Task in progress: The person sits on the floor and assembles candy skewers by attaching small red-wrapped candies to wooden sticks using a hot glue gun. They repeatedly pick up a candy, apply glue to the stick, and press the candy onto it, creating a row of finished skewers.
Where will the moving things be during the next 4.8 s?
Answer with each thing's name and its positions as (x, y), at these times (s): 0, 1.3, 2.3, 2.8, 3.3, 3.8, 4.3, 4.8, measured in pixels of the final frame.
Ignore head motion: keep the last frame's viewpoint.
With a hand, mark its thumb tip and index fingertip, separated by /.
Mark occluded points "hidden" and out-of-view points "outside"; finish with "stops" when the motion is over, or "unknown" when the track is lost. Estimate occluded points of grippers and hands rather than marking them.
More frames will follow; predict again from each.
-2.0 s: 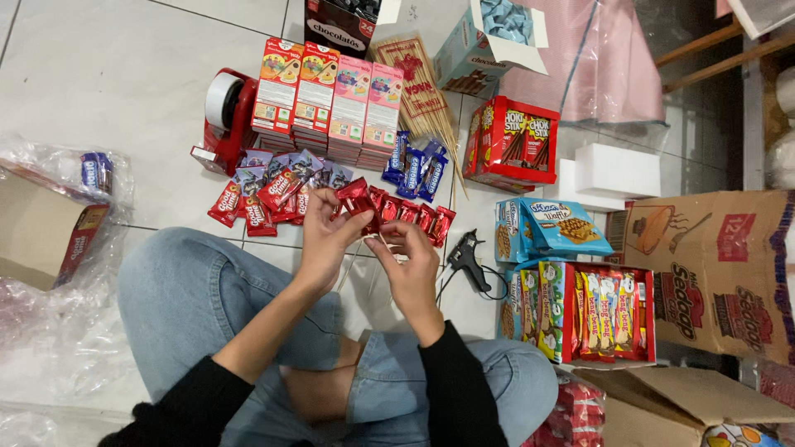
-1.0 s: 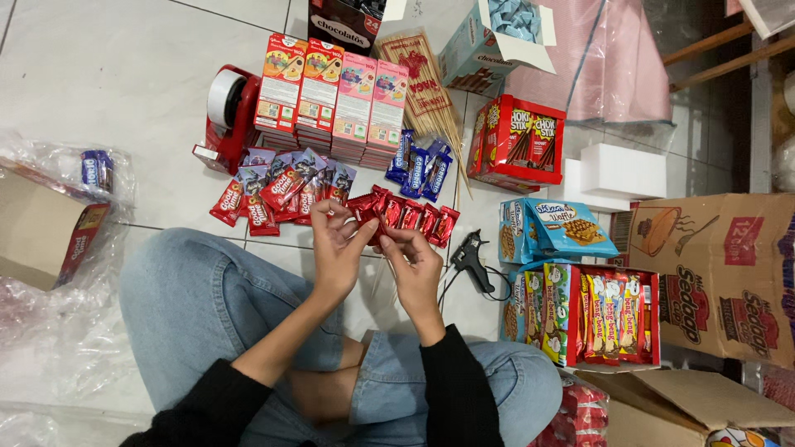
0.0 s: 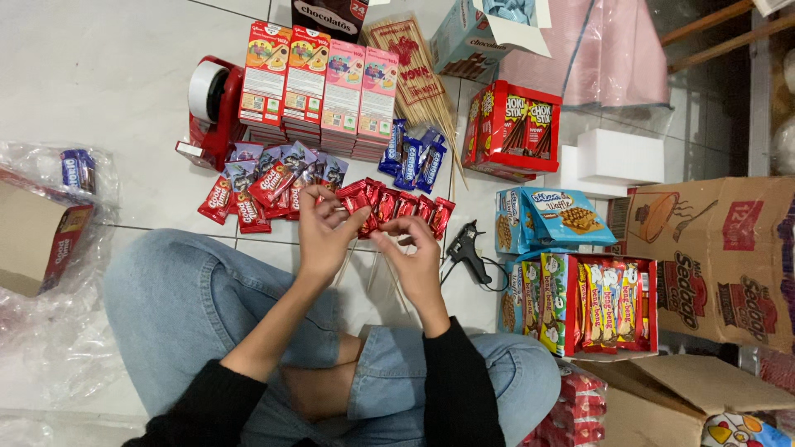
red tape dispenser: (211, 112) (206, 106) (385, 234) (500, 188) (501, 193) (507, 190) (492, 190) (467, 185)
red candy skewer: (358, 209) (130, 155) (162, 143) (239, 143) (266, 141) (282, 130) (389, 191) (391, 203)
red and orange snack box: (265, 75) (265, 75) (265, 75) (265, 75) (274, 97) (293, 93) (280, 97) (280, 97)
left hand: (362, 209)/(329, 196) (103, 145)/(89, 155) (147, 135)/(140, 138) (232, 132)/(240, 124) (265, 133)/(250, 117) (278, 121)/(264, 99) (398, 190)/(376, 168) (400, 200)/(387, 170)
right hand: (372, 235)/(383, 226) (181, 165)/(202, 143) (426, 249)/(409, 223) (523, 206)/(513, 196) (491, 211)/(498, 194) (489, 220)/(499, 206) (477, 225)/(483, 210) (462, 219)/(470, 200)

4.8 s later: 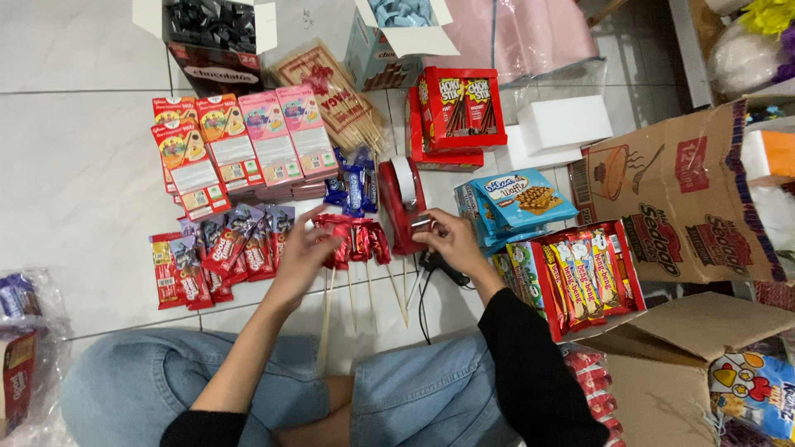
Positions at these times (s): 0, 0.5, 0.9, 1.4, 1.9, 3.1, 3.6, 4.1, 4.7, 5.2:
red tape dispenser: (402, 205) (420, 197) (426, 197) (417, 214) (410, 203) (398, 203) stops
red candy skewer: (333, 242) hidden hidden hidden (333, 252) (318, 264) (319, 260) (322, 260) (340, 265) (340, 268)
red candy skewer: (379, 243) (387, 232) (393, 224) (373, 227) stops
red candy skewer: (320, 237) (320, 237) (320, 237) (299, 228) stops
red candy skewer: (341, 240) (341, 240) (341, 240) (313, 239) hidden hidden hidden hidden (306, 241) (306, 241)
red candy skewer: (359, 241) (359, 241) (350, 238) (331, 241) hidden hidden hidden hidden hidden (310, 254)
red candy skewer: (382, 235) (382, 235) (369, 233) (347, 244) (347, 255) stops
left hand: (339, 238)/(322, 209) (396, 262)/(412, 238) (378, 269)/(397, 243) (367, 268)/(380, 240) (338, 256)/(324, 230) (329, 279)/(318, 234) (331, 275)/(326, 241) (335, 283)/(326, 240) (352, 285)/(346, 245) (354, 285)/(348, 245)
right hand: (408, 239)/(411, 218) (431, 231)/(433, 212) (433, 229)/(435, 210) (405, 262)/(413, 245) (402, 249)/(409, 230) (408, 233)/(404, 241) (406, 240)/(403, 244) (402, 247)/(403, 249) stops

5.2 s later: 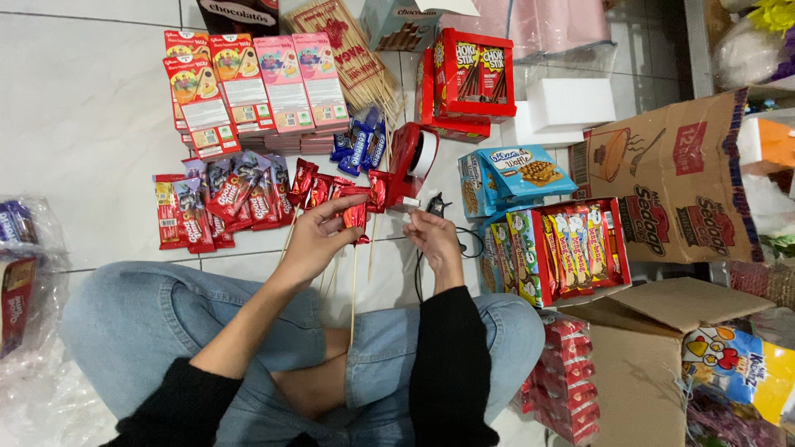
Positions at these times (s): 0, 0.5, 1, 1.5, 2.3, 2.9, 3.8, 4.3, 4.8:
red candy skewer: (354, 215) (355, 214) (360, 219) (367, 228) (362, 227) (362, 228) (362, 228) (357, 224) (358, 221)
left hand: (367, 232)/(363, 194) (365, 233)/(361, 194) (367, 242)/(339, 181) (369, 256)/(343, 193) (369, 254)/(332, 175) (369, 253)/(332, 178) (368, 247)/(327, 184) (360, 245)/(319, 184) (366, 249)/(327, 207)
right hand: (410, 213)/(411, 212) (405, 210)/(405, 211) (394, 213)/(387, 207) (394, 233)/(394, 181) (381, 231)/(383, 204) (377, 231)/(383, 212) (364, 224)/(393, 191) (370, 221)/(374, 186) (357, 224)/(373, 186)

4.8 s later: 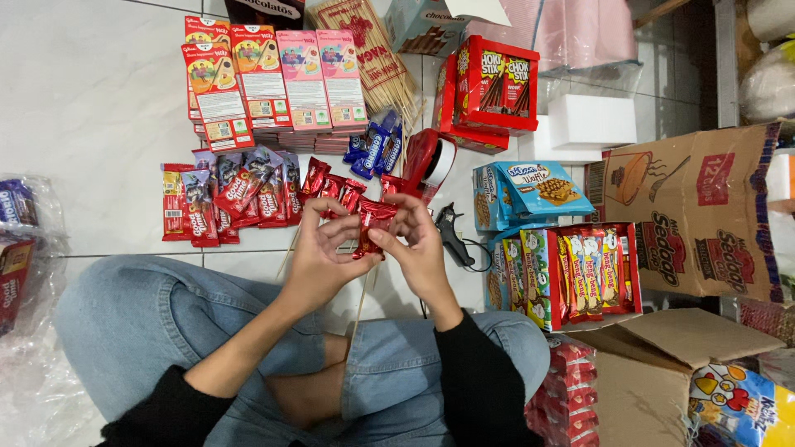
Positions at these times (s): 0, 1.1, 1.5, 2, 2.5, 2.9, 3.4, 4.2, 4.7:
red candy skewer: (371, 230) (387, 232) (392, 224) (392, 232) (397, 232) (399, 232) (403, 227) (391, 234) (361, 209)
left hand: (377, 259)/(340, 212) (386, 271)/(360, 214) (377, 245)/(369, 216) (373, 243)/(371, 217) (380, 249)/(384, 225) (386, 270)/(387, 230) (385, 266)/(383, 234) (391, 254)/(383, 228) (352, 229)/(351, 204)
right hand: (371, 233)/(390, 194) (396, 213)/(395, 209) (407, 207)/(407, 205) (430, 210)/(411, 174) (407, 213)/(411, 210) (417, 204)/(419, 204) (423, 201)/(424, 203) (397, 212)/(409, 197) (417, 198)/(414, 182)

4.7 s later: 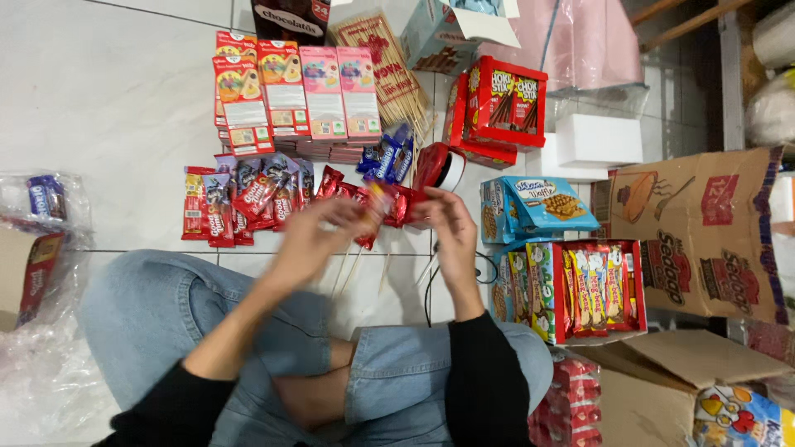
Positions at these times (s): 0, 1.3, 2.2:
red candy skewer: (374, 214) (160, 112) (160, 112)
red candy skewer: (400, 207) (385, 190) (370, 212)
left hand: (366, 232)/(365, 208) (244, 90)/(223, 59) (382, 228)/(377, 202)
right hand: (428, 204)/(426, 189) (369, 248)/(373, 247) (438, 214)/(441, 216)

